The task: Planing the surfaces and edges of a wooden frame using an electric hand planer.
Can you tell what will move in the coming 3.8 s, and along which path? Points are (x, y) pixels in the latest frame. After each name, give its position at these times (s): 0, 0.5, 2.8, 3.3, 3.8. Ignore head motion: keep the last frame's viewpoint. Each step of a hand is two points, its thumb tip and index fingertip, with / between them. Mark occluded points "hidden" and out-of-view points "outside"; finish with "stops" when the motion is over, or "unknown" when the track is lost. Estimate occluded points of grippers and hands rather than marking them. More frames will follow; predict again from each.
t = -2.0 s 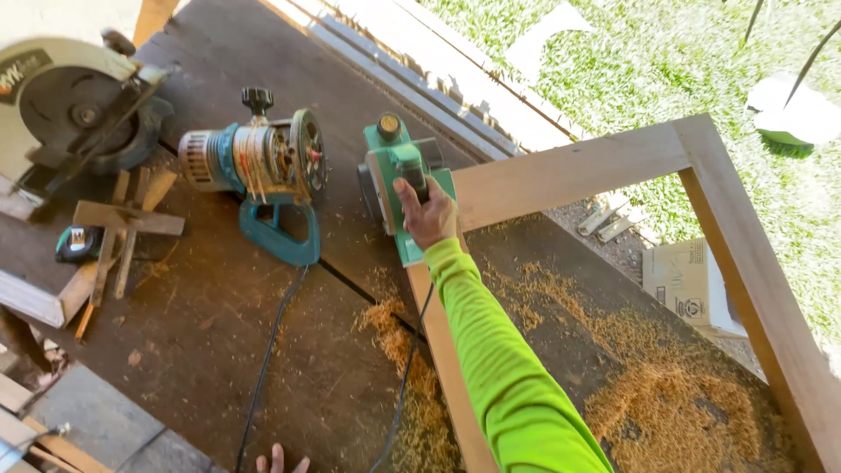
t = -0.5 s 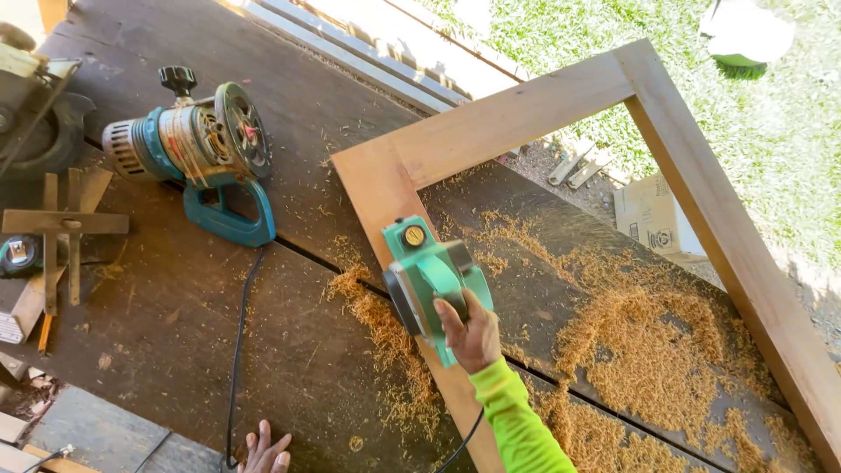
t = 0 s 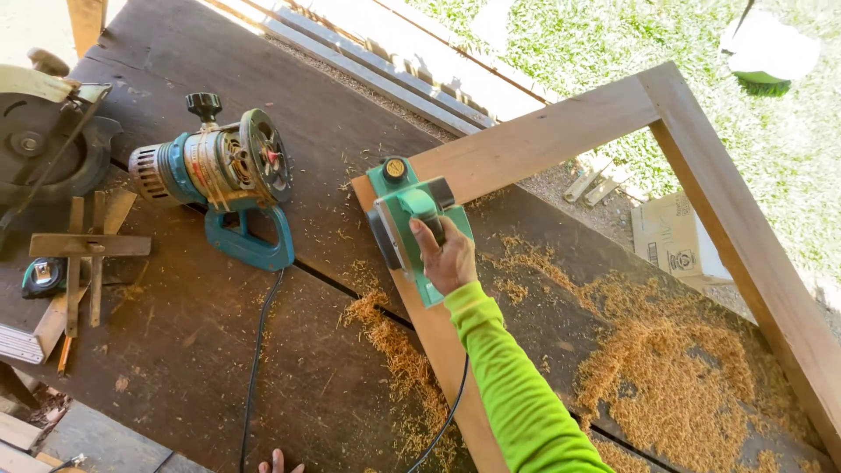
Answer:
green electric hand planer: (413, 226) (384, 168) (372, 191) (387, 194) (447, 338)
black planer power cord: (451, 413) (402, 370) (423, 408) (422, 403) hidden
right hand: (414, 222)/(423, 238) (381, 157)/(394, 175) (359, 190)/(374, 192) (372, 197)/(389, 197) (446, 366)/(450, 353)

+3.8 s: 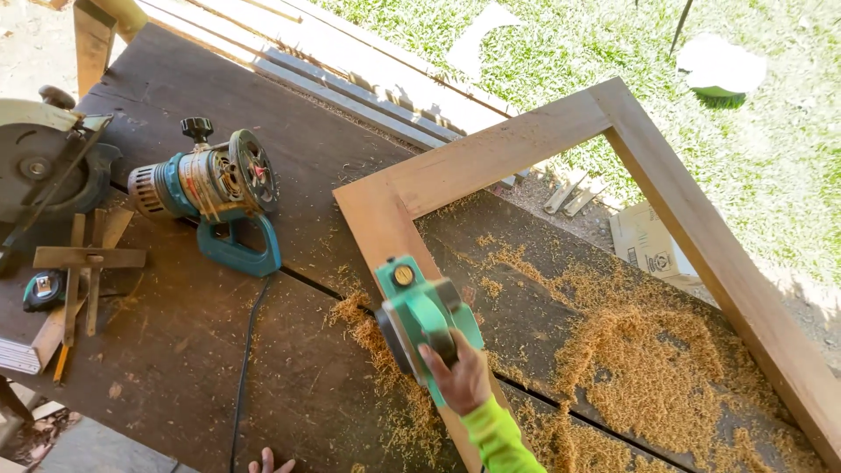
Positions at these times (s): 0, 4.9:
green electric hand planer: (424, 322) (363, 165)
left hand: (287, 468)/(287, 445) (285, 444)/(297, 426)
right hand: (424, 347)/(429, 336) (354, 166)/(366, 161)

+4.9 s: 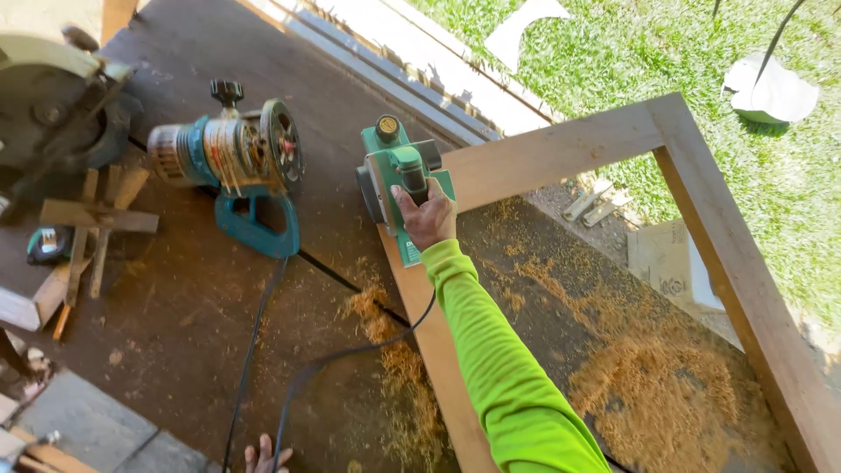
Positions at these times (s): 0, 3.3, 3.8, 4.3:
green electric hand planer: (403, 184) outside outside outside
black planer power cord: (342, 352) hidden hidden outside
right hand: (395, 185)/(407, 180) outside outside outside

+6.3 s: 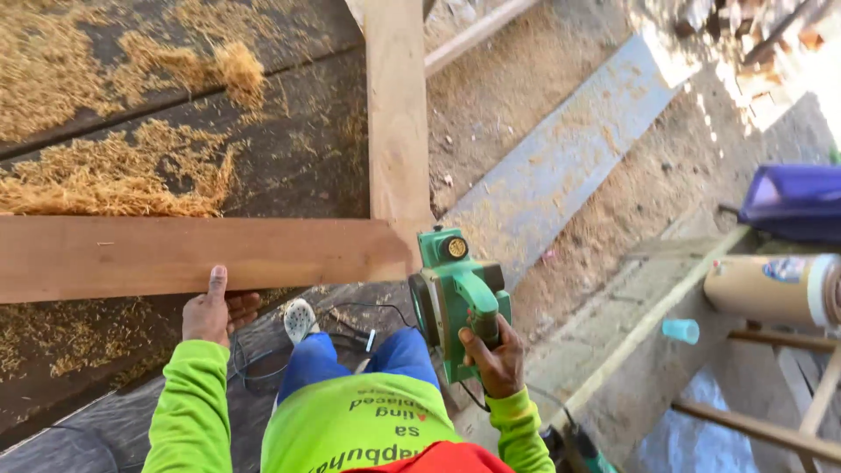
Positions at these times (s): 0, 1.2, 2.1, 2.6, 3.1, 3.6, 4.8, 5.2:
green electric hand planer: (460, 300) (430, 227) (398, 237) (360, 255) (303, 259) (288, 260) (395, 271) (311, 263)
black planer power cord: (473, 397) hidden hidden (437, 261) (424, 255) (410, 248) hidden (409, 276)
left hand: (218, 269)/(237, 281) (449, 303)/(448, 304) (467, 269)/(452, 261) (474, 263)/(446, 234) (472, 258)/(441, 243) (468, 274)/(441, 263) (483, 282)/(476, 269) (461, 272)/(438, 254)
right hand: (463, 333)/(466, 319) (468, 235)/(454, 225) (434, 246)/(423, 233) (393, 265)/(386, 251) (326, 269)/(325, 258) (302, 262)/(299, 258) (428, 287)/(420, 273) (333, 277)/(339, 263)

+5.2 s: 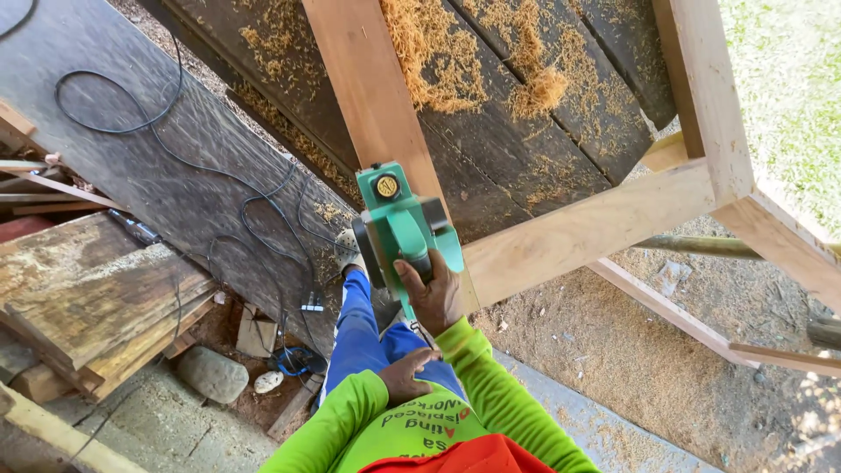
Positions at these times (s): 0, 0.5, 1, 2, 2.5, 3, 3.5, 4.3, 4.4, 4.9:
green electric hand planer: (405, 234) (389, 162) (451, 308) (460, 270) (429, 140) (393, 76) (490, 310) (501, 294) (498, 283) (467, 197)
black planer power cord: (423, 339) (369, 291) (319, 381) (332, 315) (331, 291) (338, 280) (362, 364) (365, 330) (365, 325) (361, 302)
left hand: (431, 389)/(441, 356) (329, 304)/(318, 299) (190, 364)/(180, 364) (253, 361)/(251, 367) (256, 359)/(258, 367) (253, 379)/(240, 377) (277, 387)/(270, 380) (291, 363)/(284, 356) stops
right hand: (399, 260)/(412, 261) (391, 189)/(385, 183) (458, 337)/(449, 318) (456, 301)/(457, 278) (423, 159)/(419, 154) (394, 71)/(387, 84) (502, 341)/(488, 323) (507, 332)/(499, 306) (503, 317)/(494, 293) (469, 209)/(460, 202)

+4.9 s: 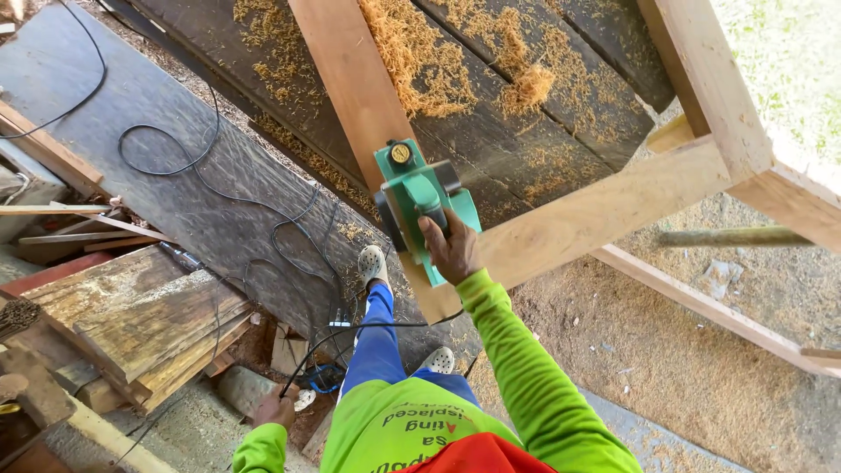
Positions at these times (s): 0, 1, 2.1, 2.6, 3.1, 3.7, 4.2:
green electric hand planer: (423, 208) (452, 274) (450, 279) (413, 200) (479, 354) (474, 311) (452, 267)
black planer power cord: (361, 326) (374, 366) (375, 353) (371, 344) (382, 376) (378, 351) (376, 337)
left hand: (293, 383)/(288, 381) (289, 405)/(282, 404) (303, 398)/(297, 398) (294, 400)/(292, 406) (310, 393)/(308, 389) (303, 392)/(309, 384) (309, 386)/(309, 393)
right hand: (422, 218)/(420, 213) (460, 289)/(453, 284) (452, 303)/(447, 292) (413, 213)/(412, 215) (486, 397)/(485, 377) (472, 350)/(478, 328) (448, 294)/(455, 278)

